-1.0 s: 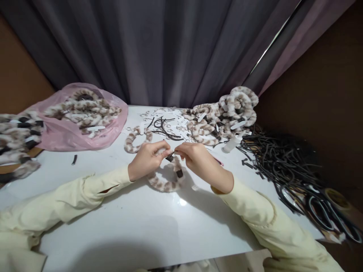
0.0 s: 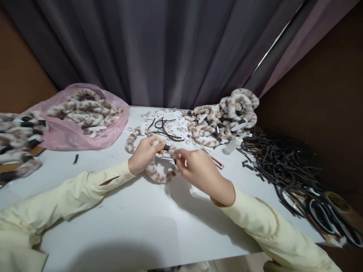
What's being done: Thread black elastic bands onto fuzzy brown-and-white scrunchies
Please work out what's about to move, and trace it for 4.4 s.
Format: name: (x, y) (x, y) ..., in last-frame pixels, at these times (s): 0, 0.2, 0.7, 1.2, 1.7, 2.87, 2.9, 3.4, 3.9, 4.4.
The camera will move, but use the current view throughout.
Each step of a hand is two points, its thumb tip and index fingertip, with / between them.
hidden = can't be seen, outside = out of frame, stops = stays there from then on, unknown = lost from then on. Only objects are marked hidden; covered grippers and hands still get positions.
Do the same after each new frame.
fuzzy brown-and-white scrunchie: (161, 169) (158, 168) (160, 168) (161, 168) (164, 168) (162, 172) (162, 172) (162, 170) (160, 165) (162, 162)
left hand: (169, 143)/(164, 148) (166, 147)/(161, 149) (167, 154)/(163, 152) (166, 147)/(168, 147) (169, 147)/(167, 146) (171, 146)/(167, 148) (170, 146)/(167, 148) (170, 148)/(168, 149) (166, 153)/(163, 149) (171, 147)/(166, 150)
right hand: (179, 158)/(174, 157) (173, 165)/(170, 160) (167, 164)/(166, 169) (164, 162)/(167, 174) (178, 155)/(176, 160) (175, 158)/(174, 150) (175, 158)/(174, 152) (171, 156)/(172, 153) (169, 162)/(166, 158) (170, 157)/(175, 174)

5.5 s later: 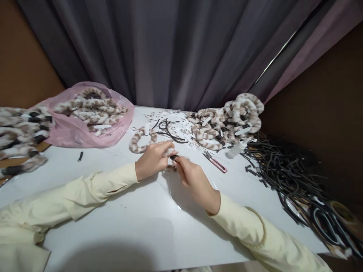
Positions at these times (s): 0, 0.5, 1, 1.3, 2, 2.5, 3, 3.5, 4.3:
fuzzy brown-and-white scrunchie: (170, 165) (171, 171) (178, 173) (177, 171) (178, 163) (178, 167) (174, 169) (166, 178) (168, 171)
black elastic band: (174, 158) (176, 161) (180, 170) (181, 171) (189, 162) (185, 166) (184, 167) (182, 169) (179, 172)
left hand: (173, 152)/(174, 153) (174, 154)/(173, 156) (173, 166)/(179, 169) (172, 163)/(178, 162) (181, 158)/(181, 162) (184, 168)/(183, 172) (185, 168)/(181, 171) (186, 178)/(184, 180) (186, 169)/(180, 172)
right hand: (177, 165)/(173, 168) (180, 156)/(175, 161) (180, 164)/(182, 171) (178, 162)/(183, 173) (190, 164)/(187, 163) (186, 173)/(189, 161) (184, 173)/(191, 162) (182, 181)/(182, 163) (181, 176)/(185, 182)

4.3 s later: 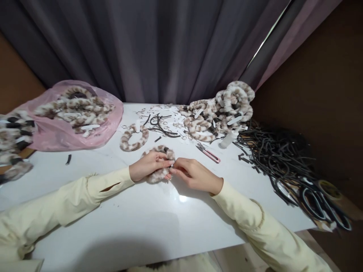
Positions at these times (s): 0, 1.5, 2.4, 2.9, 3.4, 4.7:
fuzzy brown-and-white scrunchie: (160, 165) (159, 165) (160, 163) (158, 157) hidden hidden
black elastic band: (171, 166) (172, 165) (171, 160) (169, 152) hidden hidden
small white glue bottle: (227, 141) (227, 141) (229, 139) (198, 144) (193, 160) (193, 161)
left hand: (177, 162)/(173, 166) (176, 161)/(174, 165) (175, 157)/(171, 159) (172, 150)/(169, 151) unknown
right hand: (173, 170)/(177, 175) (181, 170)/(176, 173) (223, 143)/(228, 144) (199, 147)/(196, 142) (191, 161)/(193, 159) (188, 162)/(190, 160)

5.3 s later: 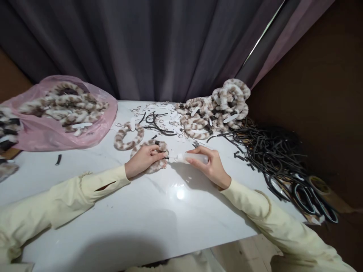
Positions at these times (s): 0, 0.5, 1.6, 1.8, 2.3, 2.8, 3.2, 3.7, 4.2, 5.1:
small white glue bottle: (192, 158) (193, 158) (191, 159) (193, 158) (193, 160) (193, 160) (220, 130) (224, 134) (226, 134) (217, 136)
right hand: (187, 158)/(189, 157) (186, 158)/(188, 157) (185, 159)/(187, 158) (186, 158)/(188, 158) (185, 159)/(187, 158) (185, 159)/(187, 159) (222, 130)/(217, 133) (217, 137)/(222, 133) (223, 141)/(229, 134) (200, 144)/(201, 152)

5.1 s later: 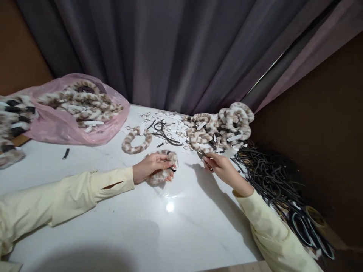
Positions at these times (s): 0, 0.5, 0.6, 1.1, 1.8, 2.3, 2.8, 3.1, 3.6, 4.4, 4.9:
black elastic band: (173, 169) (172, 166) (173, 166) (172, 166) (171, 164) (171, 163) stops
pink-handled thread snips: (205, 158) (191, 173) (189, 173) (186, 171) (187, 172) (184, 170) (184, 169) (185, 169) (184, 170) (188, 172) (184, 171)
left hand: (175, 163)/(175, 166) (174, 161)/(174, 162) (174, 161)/(174, 161) (174, 161)/(174, 163) (175, 161)/(174, 158) (175, 159)/(174, 156) (175, 158)/(173, 156) (175, 157)/(174, 156) (175, 157)/(175, 160) (175, 158)/(173, 164) (176, 158)/(175, 165)
right hand: (205, 158)/(205, 167) (186, 179)/(193, 177) (185, 179)/(192, 178) (183, 176)/(189, 180) (183, 176)/(189, 179) (182, 175)/(186, 180) (182, 172)/(186, 178) (182, 172)/(186, 178) (181, 173)/(189, 184) (186, 174)/(191, 181) (183, 174)/(184, 176)

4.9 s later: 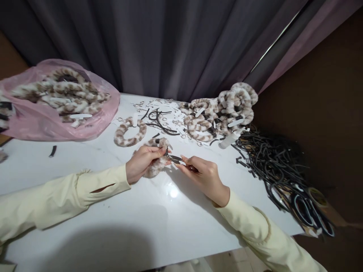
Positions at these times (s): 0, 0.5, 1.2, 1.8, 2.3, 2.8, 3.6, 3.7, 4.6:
pink-handled thread snips: (181, 162) (180, 163) (179, 163) (172, 159) (173, 157) (172, 157) (180, 159) (180, 159) (177, 160)
right hand: (181, 165)/(182, 166) (179, 167)/(180, 165) (180, 167)/(182, 169) (173, 164)/(175, 166) (172, 161)/(175, 162) (173, 161)/(174, 161) (177, 160)/(183, 169) (176, 161)/(183, 169) (175, 161)/(180, 169)

